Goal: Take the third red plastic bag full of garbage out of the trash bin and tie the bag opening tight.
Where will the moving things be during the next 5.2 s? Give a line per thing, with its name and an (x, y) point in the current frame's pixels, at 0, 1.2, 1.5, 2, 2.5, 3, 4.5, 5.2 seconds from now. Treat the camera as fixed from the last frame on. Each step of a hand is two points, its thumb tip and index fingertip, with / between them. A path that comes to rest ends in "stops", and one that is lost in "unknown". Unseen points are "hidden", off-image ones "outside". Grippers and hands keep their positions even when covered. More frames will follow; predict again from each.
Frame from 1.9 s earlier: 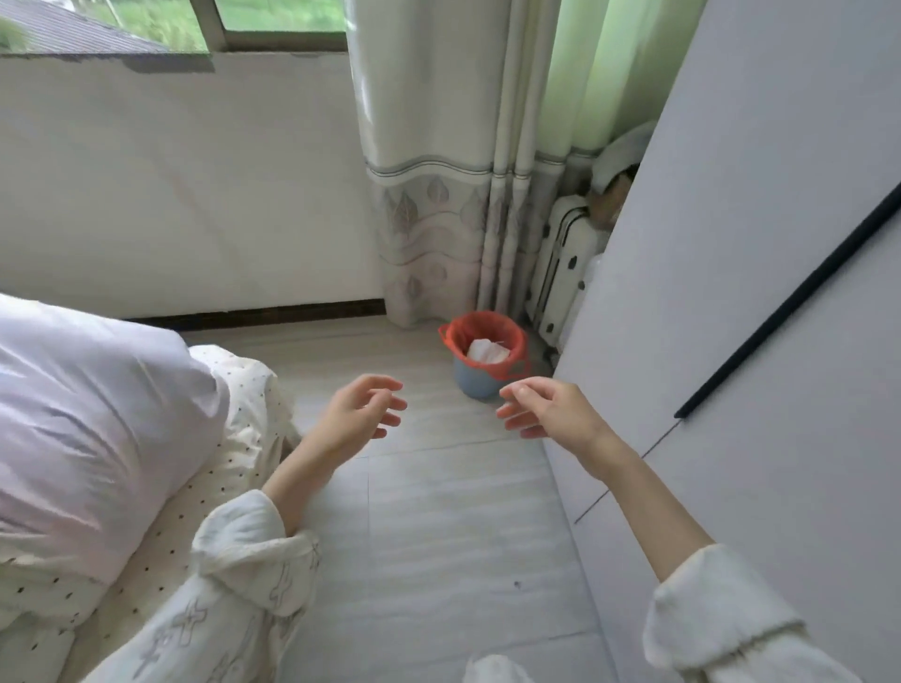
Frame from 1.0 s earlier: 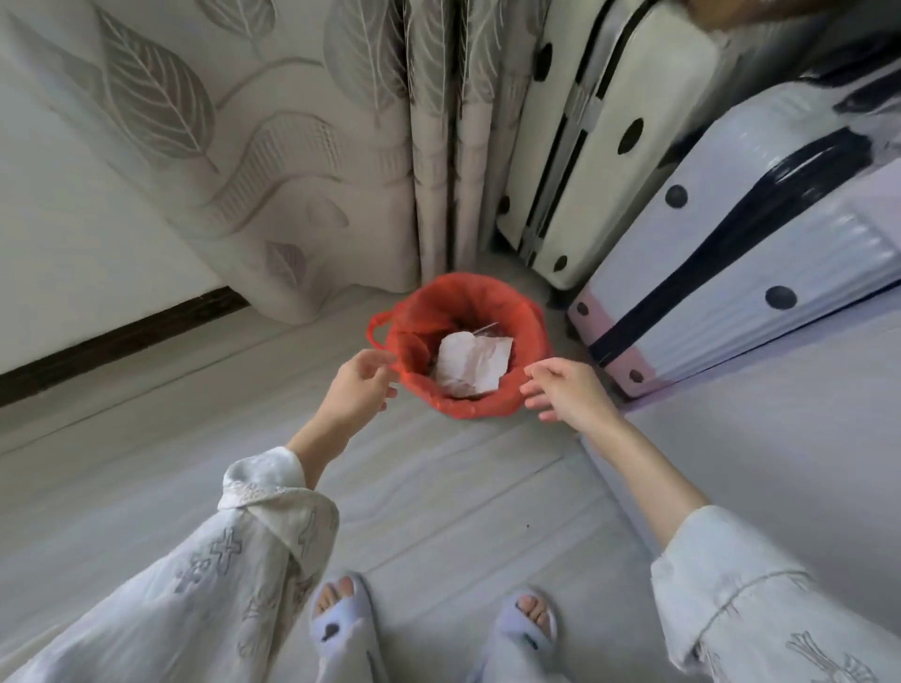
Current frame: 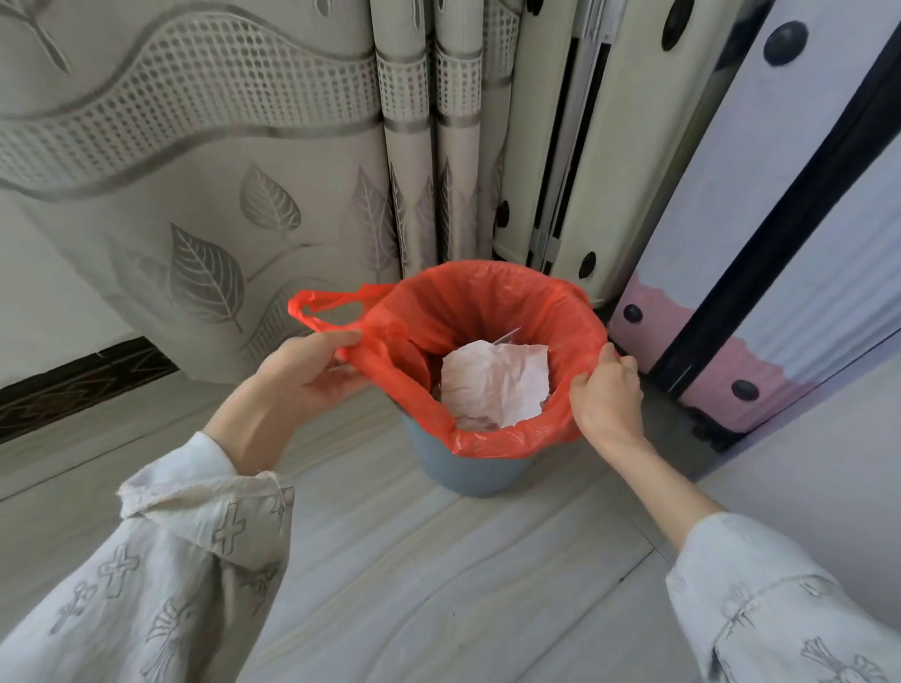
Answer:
red plastic garbage bag: (476, 359) (492, 353) (485, 330) (499, 364) (497, 364) (497, 357) (488, 351) (308, 173)
left hand: (364, 344)/(364, 339) (340, 256)/(353, 261) (393, 150)/(407, 159) (433, 256)/(429, 201) (456, 439)/(446, 425) (420, 409)/(418, 416) (429, 244)/(445, 264) outside
right hand: (591, 374)/(608, 344) (638, 277)/(627, 290) (596, 183)/(582, 184) (608, 250)/(585, 272) (526, 417)/(544, 448) (555, 420)/(555, 430) (533, 229)/(534, 244) outside

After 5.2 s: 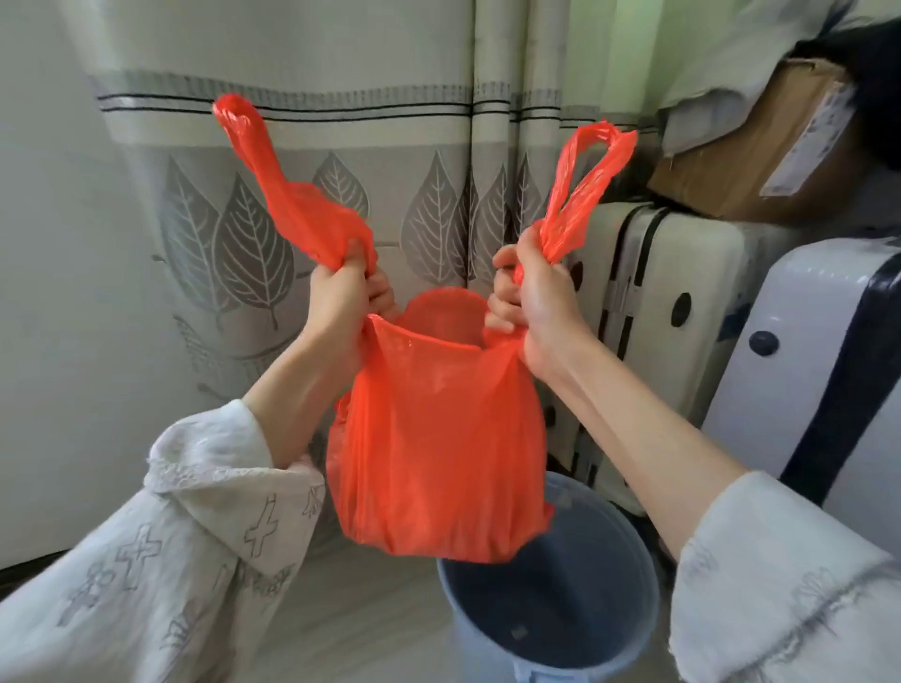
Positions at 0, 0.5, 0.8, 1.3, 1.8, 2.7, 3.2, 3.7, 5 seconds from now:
red plastic garbage bag: (441, 430) (258, 669) outside outside outside outside outside outside outside
left hand: (358, 239)/(364, 269) (222, 465)/(210, 481) (233, 625)/(252, 639) (263, 660)/(269, 641) (319, 651)/outside (304, 662)/(310, 675) (297, 612)/(336, 638) (187, 665)/(188, 682) (303, 639)/(305, 666)
right hand: (525, 224)/(500, 265) (337, 474)/(317, 468) (368, 608)/(349, 612) (375, 613)/(371, 628) (325, 644)/(340, 665) (351, 635)/(343, 645) (326, 635)/(325, 625) (407, 613)/(403, 660) (380, 658)/outside

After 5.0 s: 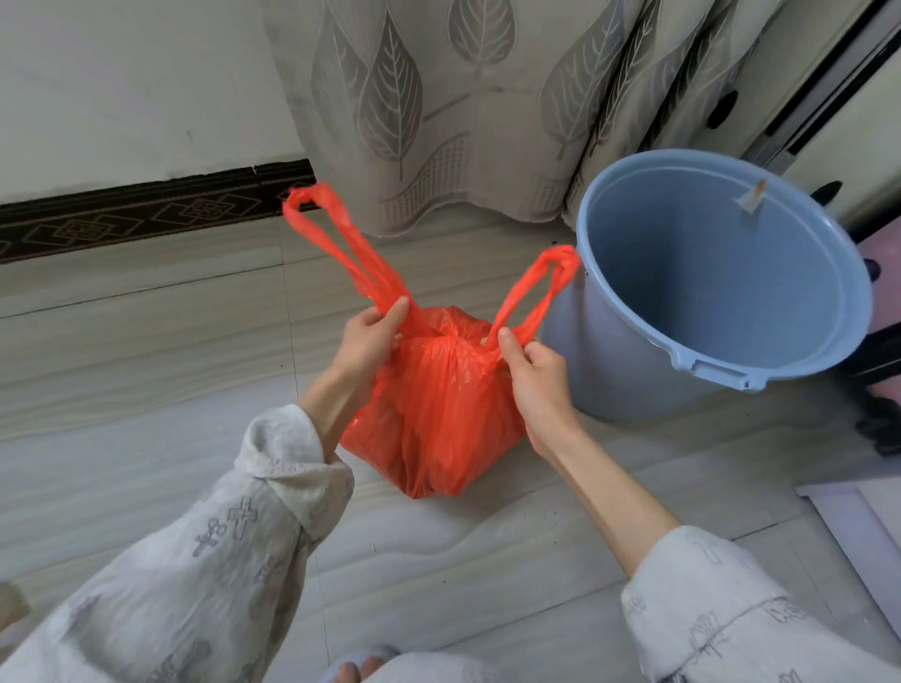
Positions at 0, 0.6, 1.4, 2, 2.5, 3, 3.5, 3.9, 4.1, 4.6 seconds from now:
red plastic garbage bag: (438, 401) (413, 433) (411, 431) (412, 438) (416, 414) (428, 424) (426, 424) (444, 438) (443, 441) (448, 445)
left hand: (406, 297)/(411, 320) (337, 360)/(333, 348) (355, 258)/(365, 281) (374, 330)/(388, 353) (384, 314)/(348, 356) (444, 374)/(452, 361) (429, 369)/(432, 375) (434, 364)/(432, 385) (433, 372)/(438, 352) (416, 375)/(417, 375)
right hand: (496, 325)/(482, 356) (485, 340)/(489, 371) (396, 364)/(377, 369) (406, 331)/(407, 375) (427, 321)/(431, 347) (436, 337)/(440, 362) (444, 381)/(443, 366) (452, 357)/(450, 344) (445, 360)/(435, 351) (457, 359)/(462, 351)

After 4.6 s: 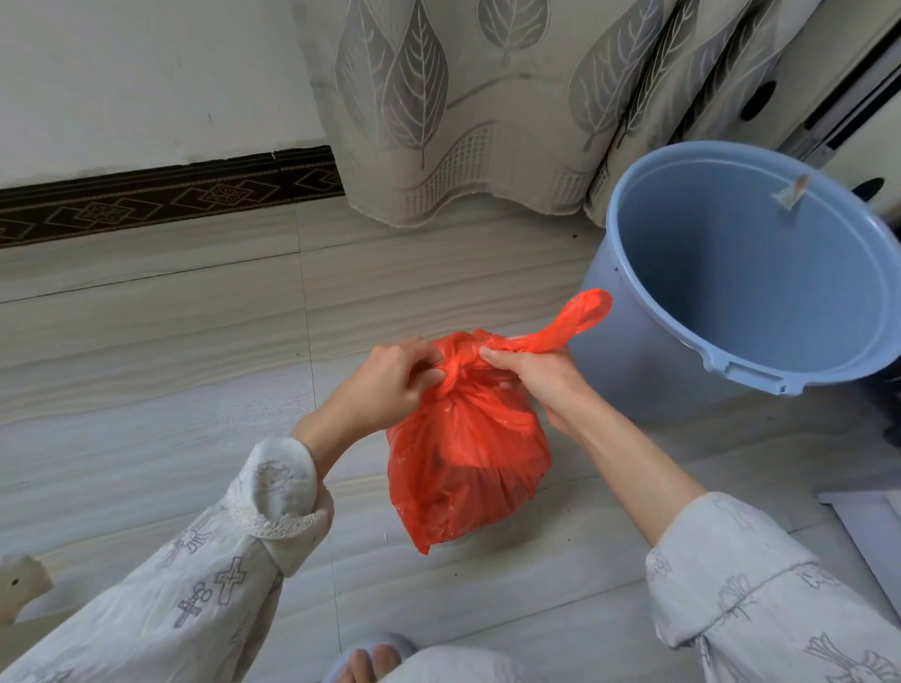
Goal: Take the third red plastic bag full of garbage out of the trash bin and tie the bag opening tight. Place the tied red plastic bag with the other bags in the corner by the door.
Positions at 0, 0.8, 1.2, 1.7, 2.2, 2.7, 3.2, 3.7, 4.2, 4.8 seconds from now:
left hand: (436, 368)/(436, 367) (417, 399)/(411, 394) (428, 381)/(426, 388) (403, 399)/(406, 395) unknown
right hand: (478, 352)/(483, 345) (495, 358)/(496, 372) (500, 377)/(504, 376) (487, 382)/(483, 386) unknown

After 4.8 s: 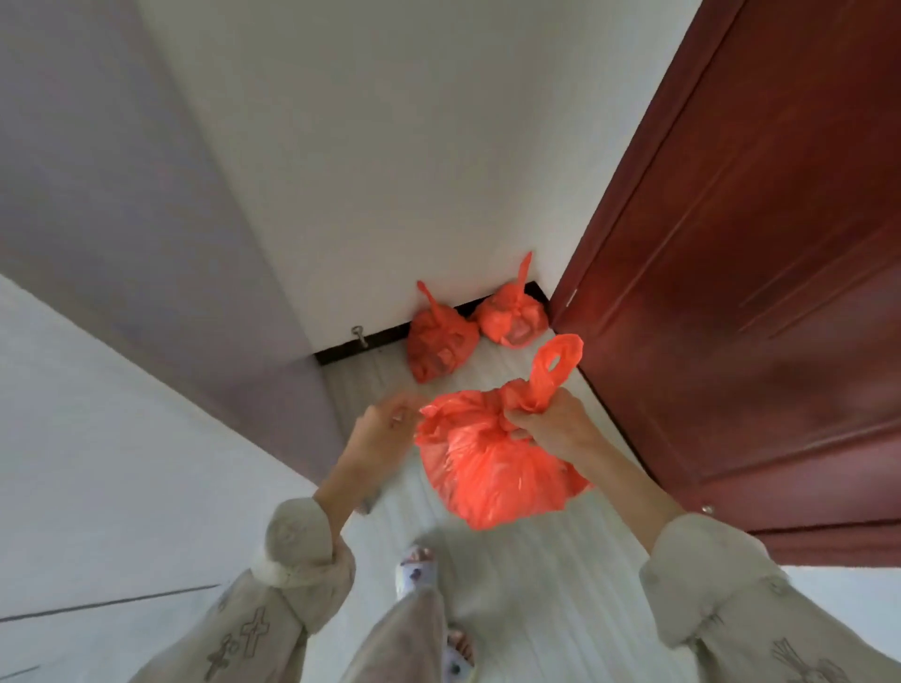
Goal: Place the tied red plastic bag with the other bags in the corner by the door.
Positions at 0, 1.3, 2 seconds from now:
red plastic garbage bag: (493, 453) (387, 358) (374, 348)
left hand: (417, 413)/(434, 408) (367, 364)/(371, 351) (365, 363)/(368, 358)
right hand: (502, 409)/(506, 407) (386, 357)/(392, 358) (382, 338)/(382, 344)

